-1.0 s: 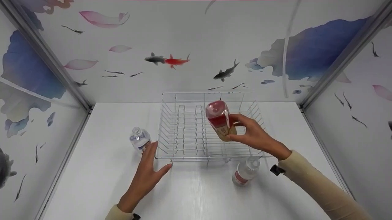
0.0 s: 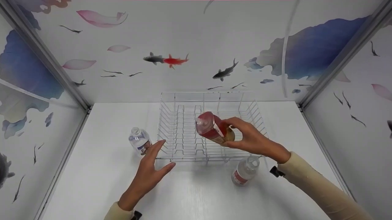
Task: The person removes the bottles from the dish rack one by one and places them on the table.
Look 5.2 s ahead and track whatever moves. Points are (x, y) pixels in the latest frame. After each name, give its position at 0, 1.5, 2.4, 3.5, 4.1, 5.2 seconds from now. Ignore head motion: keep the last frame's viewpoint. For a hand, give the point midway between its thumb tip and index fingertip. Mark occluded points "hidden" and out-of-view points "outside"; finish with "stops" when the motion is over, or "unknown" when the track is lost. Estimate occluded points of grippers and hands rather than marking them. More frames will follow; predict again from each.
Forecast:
red and gold labeled plastic bottle: (215, 129) (208, 145) (206, 152) (205, 159) stops
left hand: (174, 152) (189, 152) (194, 155) (203, 161) (208, 162) (206, 162)
right hand: (223, 135) (219, 146) (218, 150) (216, 156) (212, 160) (220, 142)

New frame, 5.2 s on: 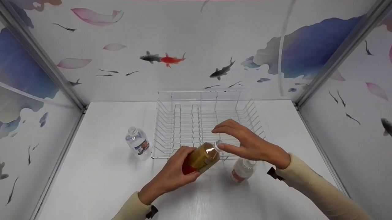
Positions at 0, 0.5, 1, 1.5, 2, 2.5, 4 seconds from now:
red and gold labeled plastic bottle: (200, 159) (196, 165) (195, 172) stops
left hand: (203, 162) (200, 167) (198, 174) (197, 174) (198, 173) (198, 172) (188, 174)
right hand: (217, 141) (224, 130) (228, 128) (230, 127) (232, 127) (234, 127) (236, 128)

